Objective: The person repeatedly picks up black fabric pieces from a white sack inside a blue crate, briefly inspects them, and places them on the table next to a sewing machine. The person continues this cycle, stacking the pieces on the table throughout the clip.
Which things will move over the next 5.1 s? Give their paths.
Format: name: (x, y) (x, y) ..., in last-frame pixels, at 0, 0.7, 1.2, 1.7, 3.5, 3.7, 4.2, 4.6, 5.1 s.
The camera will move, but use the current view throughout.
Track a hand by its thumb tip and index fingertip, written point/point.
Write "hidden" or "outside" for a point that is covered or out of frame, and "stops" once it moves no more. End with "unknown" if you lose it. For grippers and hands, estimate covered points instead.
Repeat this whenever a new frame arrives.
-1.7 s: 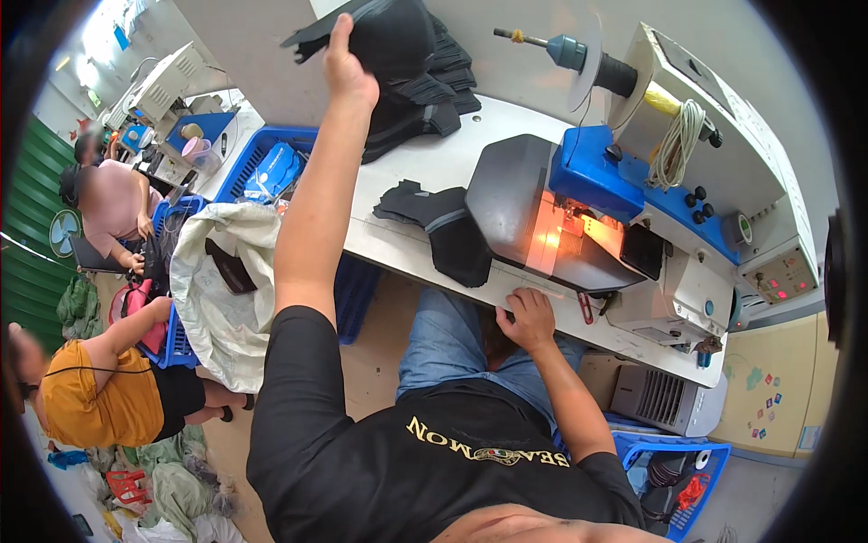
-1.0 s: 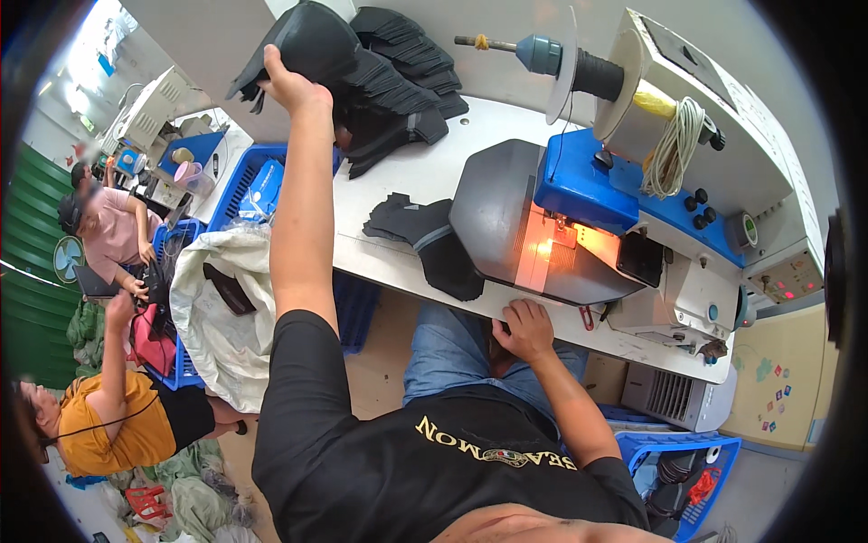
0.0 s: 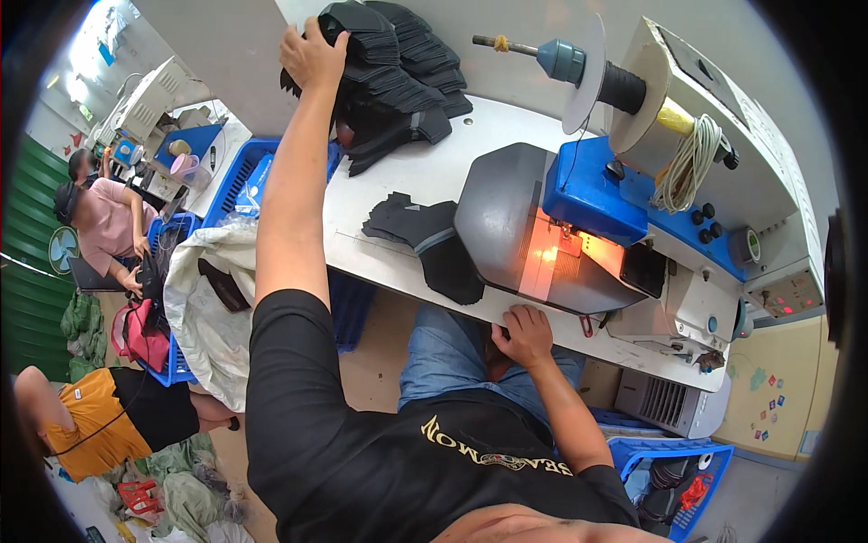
stack of black fabric pieces: (347, 41) (337, 51) (335, 140) stops
black fabric piece with maroon underside: (222, 285) (222, 285) (222, 285) (235, 296) (362, 387) (329, 383) (301, 379) (374, 300) (425, 240)
left hand: (345, 33)/(310, 23) (322, 64)/(295, 40) (254, 304)/(246, 303) (292, 259)/(290, 254) (353, 348)/(354, 338) (321, 362)/(322, 354) (289, 344)/(295, 354) (375, 253)/(384, 263) (395, 207)/(405, 198)
right hand: (497, 326)/(508, 319) (495, 322)/(506, 316) (503, 319)/(509, 314) (514, 312)/(518, 308) (367, 352)/(368, 324) (362, 342)/(360, 348) (354, 345)/(346, 344) (427, 299)/(424, 290) (446, 251)/(453, 241)

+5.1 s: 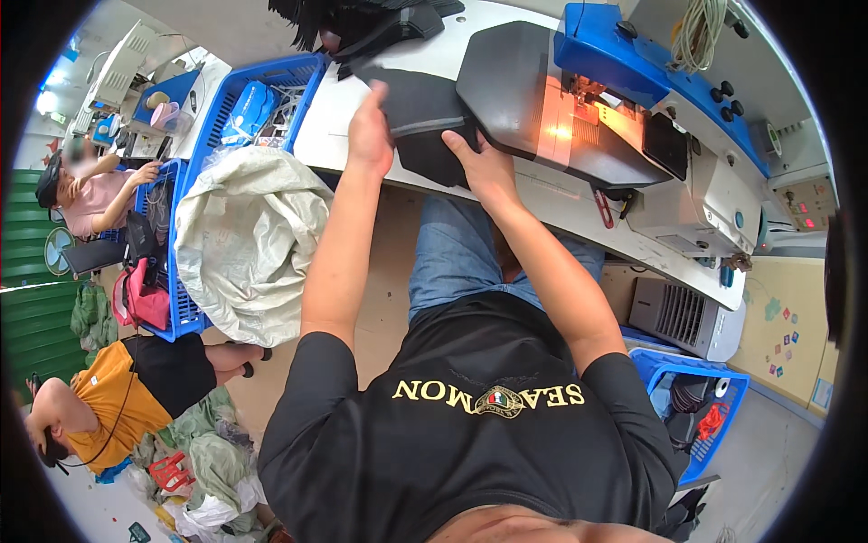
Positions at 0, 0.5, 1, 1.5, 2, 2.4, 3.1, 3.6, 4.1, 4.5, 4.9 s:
white woven sack: (252, 244) (252, 244) (252, 244) (260, 251) (204, 244) (252, 233) (254, 235) (223, 238) (185, 221) (165, 224) (232, 208)
left hand: (390, 91)/(400, 82) (402, 94)/(382, 81) (273, 204)/(259, 200) (182, 254)/(172, 261) (56, 202)/(51, 213) (172, 202)/(159, 206) (274, 214)/(272, 204) (191, 263)/(164, 261) (118, 210)/(97, 199) (68, 194)/(47, 194) (192, 196)/(185, 178)
right hand: (450, 132)/(456, 126) (414, 261)/(414, 264) (408, 290)/(393, 268) (406, 282)/(401, 268) (404, 277)/(401, 265) (404, 275)/(401, 266) (328, 215)/(351, 197) (307, 184)/(309, 190) (297, 182)/(298, 195) (274, 170)/(275, 184) (308, 225)/(309, 238)

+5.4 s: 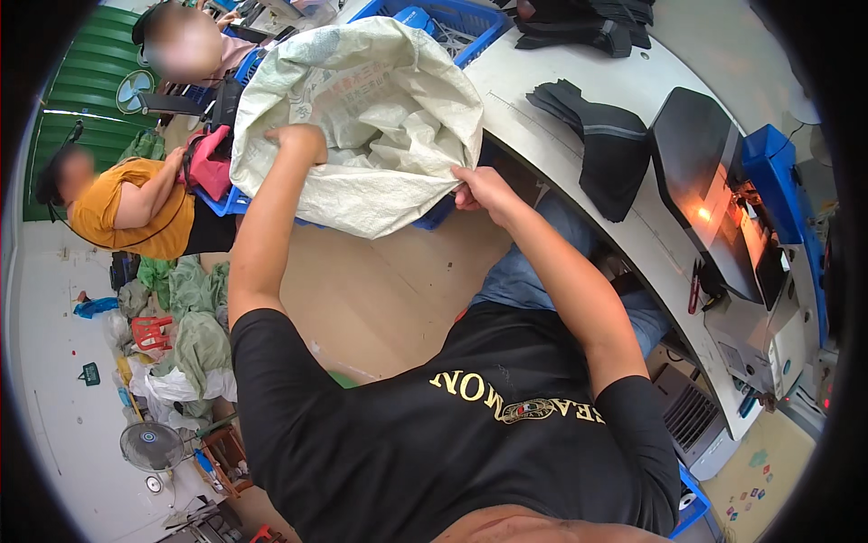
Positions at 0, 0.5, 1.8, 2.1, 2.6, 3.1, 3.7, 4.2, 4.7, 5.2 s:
white woven sack: (358, 129) (365, 130) (370, 113) (366, 109) (367, 134) (368, 135) (370, 146) (364, 148) (376, 134) (363, 126)
left hand: (327, 155)/(312, 142) (431, 124)/(428, 101) (348, 35)/(317, 42) (338, 19)/(297, 24) (314, 171)/(303, 160) (375, 150)/(379, 127) (367, 175)/(366, 173) (306, 133)/(294, 138) (360, 70)/(327, 68) (390, 78)/(381, 64)
right hand: (455, 168)/(456, 191) (435, 142)/(437, 131) (425, 156)/(422, 149) (442, 168)/(445, 164) (462, 121)/(471, 89) (443, 157)/(431, 134) (384, 150)/(387, 136) (395, 127)/(394, 109) (434, 123)/(433, 108) (571, 297)/(573, 292)

